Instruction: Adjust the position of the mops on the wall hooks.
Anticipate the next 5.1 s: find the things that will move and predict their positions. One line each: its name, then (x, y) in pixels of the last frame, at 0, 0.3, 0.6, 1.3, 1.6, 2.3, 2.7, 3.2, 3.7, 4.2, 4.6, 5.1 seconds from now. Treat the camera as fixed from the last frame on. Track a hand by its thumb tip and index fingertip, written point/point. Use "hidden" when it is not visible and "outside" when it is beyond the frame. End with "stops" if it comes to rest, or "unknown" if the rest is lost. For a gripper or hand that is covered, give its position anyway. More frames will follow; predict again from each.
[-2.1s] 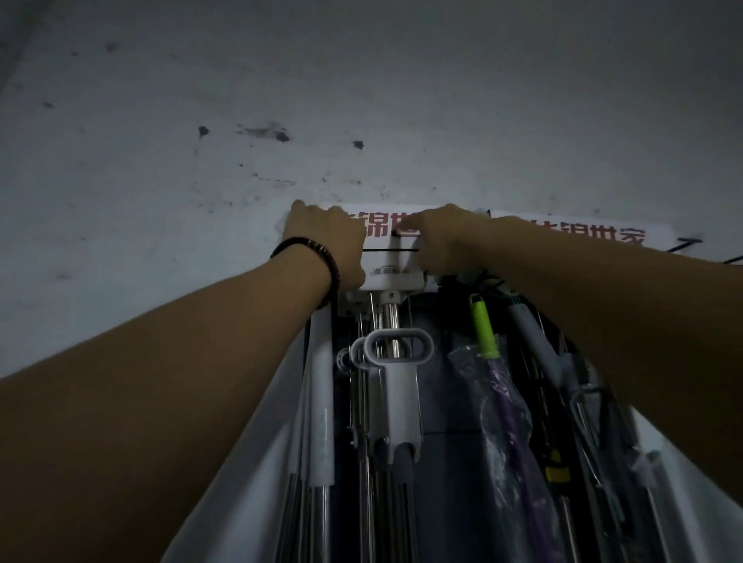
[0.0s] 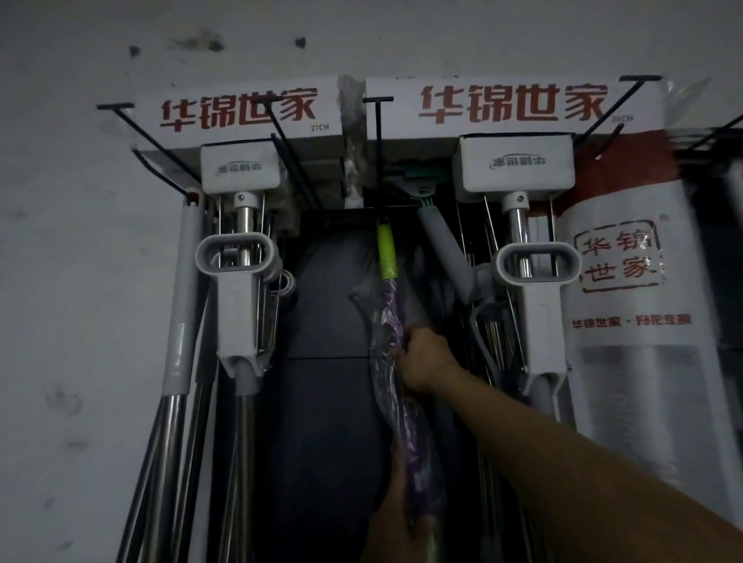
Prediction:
white sponge mop with 38CM head: (540, 319) (540, 319) (540, 319) (534, 320) (527, 319) (506, 323) (500, 321) (515, 319) (558, 331) stops
mop in long white and red bag: (650, 406) (650, 406) (650, 406) (650, 406) (650, 406) (650, 406) (650, 406) (650, 406) (639, 434) (609, 398) (609, 384) (604, 379)
mop in long white and red bag: hidden hidden hidden hidden hidden hidden hidden hidden hidden (708, 398) (643, 386) (599, 381)
right hand: (391, 348)/(399, 343) (400, 361)/(406, 339) (408, 359)/(413, 331) (531, 206)/(527, 141) (532, 152)/(525, 94) (521, 169)/(510, 129) (506, 180)/(505, 131) (621, 124)/(593, 114) (720, 236)/(701, 233) (653, 230)/(659, 242) (591, 216)/(596, 239) (568, 236)/(589, 247)

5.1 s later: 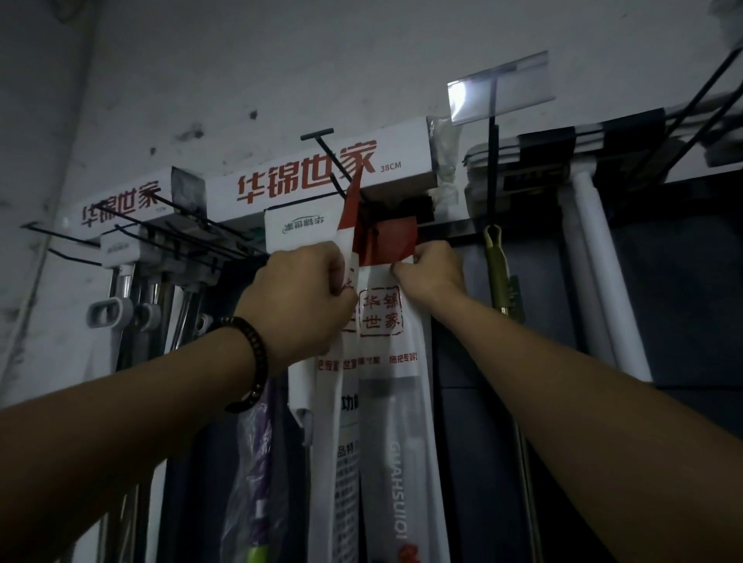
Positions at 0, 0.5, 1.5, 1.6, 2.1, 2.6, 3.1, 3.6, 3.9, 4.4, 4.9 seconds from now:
mop in long white and red bag: (334, 424) (342, 412) (368, 428) (375, 429) (395, 413) (397, 410) (395, 414) (410, 427) stops
mop in long white and red bag: (397, 424) (406, 413) (415, 427) (415, 427) hidden hidden hidden hidden hidden hidden hidden
flat mop with white handle and striped head: (625, 342) (625, 342) (625, 342) (625, 342) (625, 342) (625, 342) (625, 342) (625, 342) (608, 376) (637, 371) (630, 371)
left hand: (349, 285)/(335, 291) (352, 287)/(338, 293) (436, 310)/(382, 227) (444, 317)/(392, 232) (442, 349)/(412, 263) (441, 356)/(419, 280) (436, 351)/(421, 283) (454, 320)/(442, 257) (515, 288)/(510, 205) (582, 233)/(550, 127) (570, 247)/(545, 145)
right hand: (400, 268)/(408, 279) (405, 276)/(415, 284) (372, 195)/(387, 233) (380, 219)/(393, 234) (413, 250)/(421, 260) (422, 266)/(427, 276) (433, 280)/(446, 297) (513, 272)/(517, 255) (607, 218)/(583, 168) (594, 189)/(597, 113) (591, 210)/(586, 128)

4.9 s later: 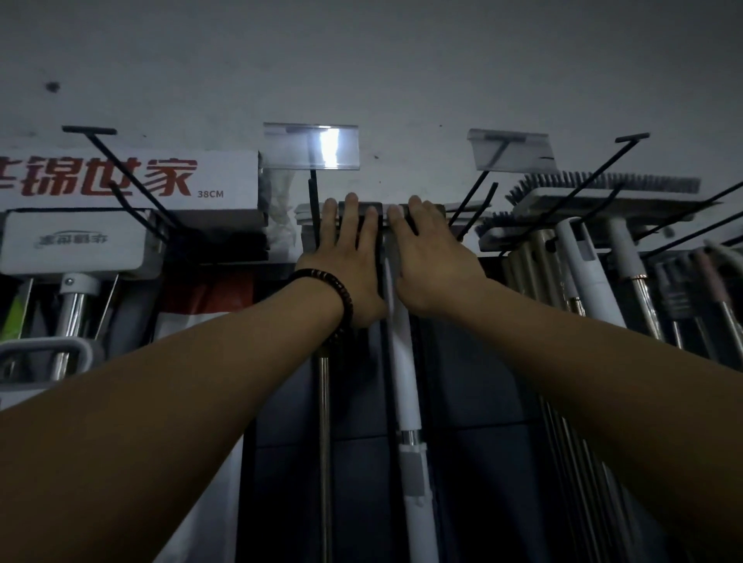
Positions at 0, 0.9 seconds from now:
left hand: (382, 302)/(368, 207) (385, 304)/(363, 230)
right hand: (399, 271)/(399, 201) (401, 290)/(398, 233)

